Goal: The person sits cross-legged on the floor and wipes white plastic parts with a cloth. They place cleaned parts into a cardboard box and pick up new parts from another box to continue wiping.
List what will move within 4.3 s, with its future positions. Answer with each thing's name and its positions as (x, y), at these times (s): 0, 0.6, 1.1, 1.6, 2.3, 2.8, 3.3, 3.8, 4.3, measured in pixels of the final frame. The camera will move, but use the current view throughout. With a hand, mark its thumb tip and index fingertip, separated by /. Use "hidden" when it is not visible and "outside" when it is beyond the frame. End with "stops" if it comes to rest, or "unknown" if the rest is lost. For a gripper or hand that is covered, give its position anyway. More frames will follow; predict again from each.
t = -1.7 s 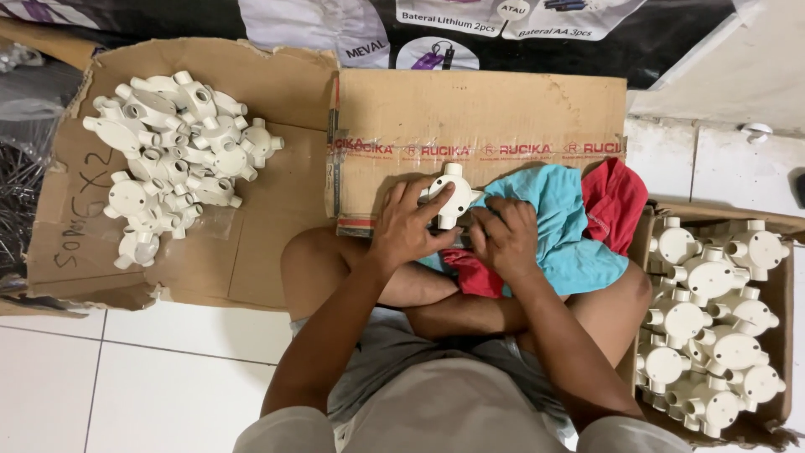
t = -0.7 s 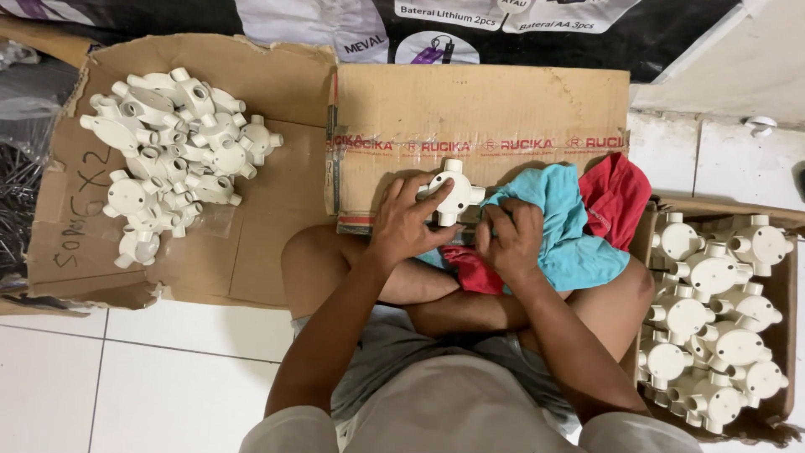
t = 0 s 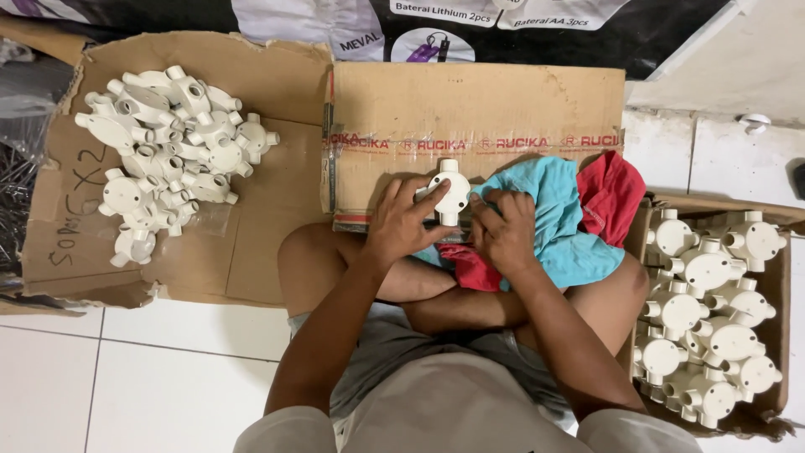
left hand: (456, 227)/(450, 183) (457, 223)/(448, 178) (456, 220)/(447, 177) (453, 219)/(445, 177) (454, 218)/(444, 178) (454, 210)/(439, 190) (444, 225)/(453, 189) (455, 222)/(452, 177) (456, 225)/(452, 181)
right hand: (474, 206)/(471, 203) (485, 211)/(480, 201) (468, 224)/(461, 215) (466, 220)/(460, 212) (488, 209)/(478, 202) (492, 219)/(481, 216) (474, 213)/(469, 213) (478, 212)/(473, 205) (475, 200)/(469, 183)

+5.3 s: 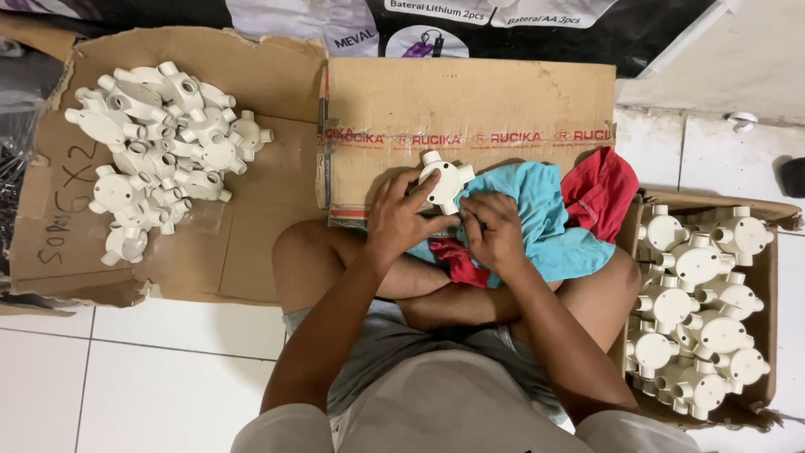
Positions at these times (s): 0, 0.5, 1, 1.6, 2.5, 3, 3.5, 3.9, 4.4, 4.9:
white plastic junction box: (441, 182) (442, 183) (439, 189) (437, 188) (436, 188) (435, 188) (435, 190) (441, 189) (454, 189) (424, 185)
left hand: (457, 215)/(438, 171) (451, 210)/(439, 175) (433, 227)/(437, 185) (434, 218)/(433, 185) (437, 224)/(433, 187) (441, 224)/(432, 187) (435, 219)/(432, 189) (443, 219)/(435, 187) (449, 211)/(453, 180) (425, 207)/(407, 192)
right hand: (464, 209)/(459, 201) (463, 211)/(458, 206) (464, 218)/(461, 212) (473, 207)/(468, 200) (462, 210)/(461, 206) (478, 205)/(476, 201) (465, 191)/(461, 182) (466, 206)/(462, 194) (461, 212)/(452, 194) (440, 204)/(438, 175)

